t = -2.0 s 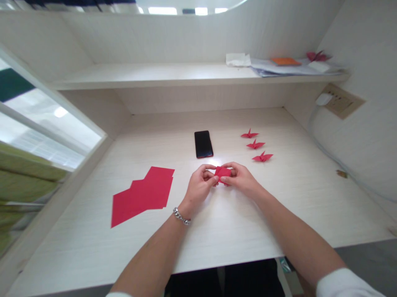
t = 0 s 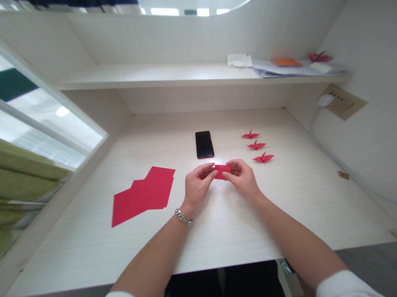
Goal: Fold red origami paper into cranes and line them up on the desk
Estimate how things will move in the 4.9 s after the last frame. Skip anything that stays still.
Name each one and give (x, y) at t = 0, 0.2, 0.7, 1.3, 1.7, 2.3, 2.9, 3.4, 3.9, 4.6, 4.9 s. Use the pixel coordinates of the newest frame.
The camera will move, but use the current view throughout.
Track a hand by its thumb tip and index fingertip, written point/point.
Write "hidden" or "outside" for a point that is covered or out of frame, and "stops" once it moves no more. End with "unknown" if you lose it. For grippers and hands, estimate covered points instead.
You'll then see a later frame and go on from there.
left hand: (218, 172)/(214, 165) (218, 173)/(216, 167) (216, 171)/(214, 171) (220, 175)/(216, 167) (219, 176)/(218, 173) (217, 174)/(218, 172) (218, 175)/(219, 172) (222, 175)/(219, 167) (220, 176)/(219, 166) (220, 173)/(220, 170) (222, 174)/(222, 172)
right hand: (223, 173)/(227, 166) (222, 174)/(226, 168) (223, 174)/(225, 168) (227, 172)/(224, 164) (217, 179)/(224, 175) (228, 174)/(230, 177) (228, 173)/(227, 171) (226, 176)/(222, 167) (226, 176)/(221, 170) (224, 174)/(220, 171) (222, 178)/(219, 173)

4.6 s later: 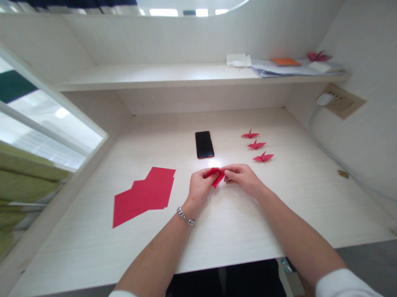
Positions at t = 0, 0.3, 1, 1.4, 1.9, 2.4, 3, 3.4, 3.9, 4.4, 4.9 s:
left hand: (220, 173)/(220, 170) (222, 174)/(222, 172) (220, 176)/(223, 170) (224, 176)/(223, 169) (225, 177)/(222, 167) (226, 179)/(222, 167) (227, 184)/(224, 167) (224, 178)/(224, 173) (224, 178)/(224, 178) (226, 182)/(223, 187) (222, 176)/(222, 173)

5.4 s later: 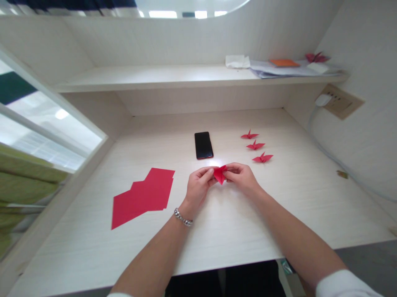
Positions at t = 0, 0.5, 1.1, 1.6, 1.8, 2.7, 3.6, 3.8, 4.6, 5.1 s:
left hand: (215, 170)/(218, 169) (220, 175)/(221, 170) (221, 175)/(220, 172) (220, 173)/(218, 173) (221, 174)/(219, 173) (224, 181)/(220, 169) (227, 182)/(223, 172) (227, 186)/(224, 171) (228, 186)/(223, 192) (223, 182)/(221, 181)

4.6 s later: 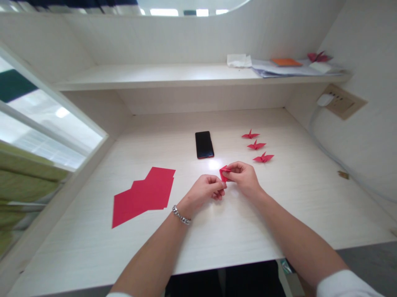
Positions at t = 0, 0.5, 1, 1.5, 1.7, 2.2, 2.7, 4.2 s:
red origami paper: (224, 175) (222, 176) (222, 179) (222, 183) (221, 184) (221, 181) (219, 176) (222, 178)
left hand: (228, 186)/(224, 191) (224, 182)/(222, 180) (221, 176)/(220, 174) (221, 177)/(221, 175) (222, 177)/(221, 176) (215, 170)/(213, 171) (217, 175)/(215, 173) (222, 177)/(223, 180)
right hand: (223, 173)/(226, 170) (222, 176)/(225, 172) (220, 177)/(223, 176) (219, 183)/(220, 181) (218, 182)/(219, 183) (219, 180)/(219, 180) (225, 174)/(222, 171) (223, 176)/(222, 175)

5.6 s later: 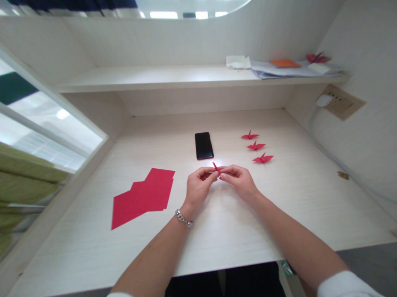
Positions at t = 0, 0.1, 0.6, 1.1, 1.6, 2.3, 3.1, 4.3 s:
red origami paper: (217, 171) (217, 171) (218, 171) (219, 172) (221, 178) (223, 181) (224, 183) (218, 177)
left hand: (219, 173)/(217, 170) (219, 174)/(217, 170) (220, 175)/(219, 171) (218, 174)/(216, 171) (221, 176)/(219, 173) (223, 177)/(220, 174) (225, 179)/(219, 173) (221, 175)/(218, 173)
right hand: (221, 177)/(221, 173) (221, 178)/(221, 174) (222, 177)/(221, 174) (222, 176)/(221, 173) (221, 175)/(221, 174) (223, 174)/(226, 171) (224, 172)/(226, 167) (218, 181)/(221, 175)

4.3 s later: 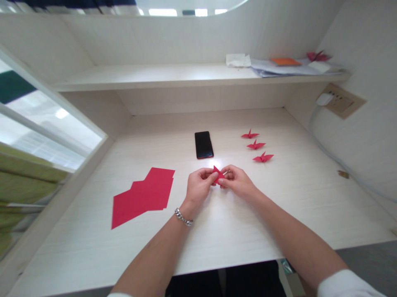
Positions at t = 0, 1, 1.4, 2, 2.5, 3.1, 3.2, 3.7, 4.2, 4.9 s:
right hand: (218, 180)/(221, 174) (217, 178)/(220, 182) (221, 174)/(222, 167) (222, 176)/(225, 172) (221, 177)/(225, 173) (221, 176)/(229, 172) (221, 176)/(228, 171) (221, 174)/(224, 170) (221, 172)/(223, 176) (222, 171)/(219, 172)

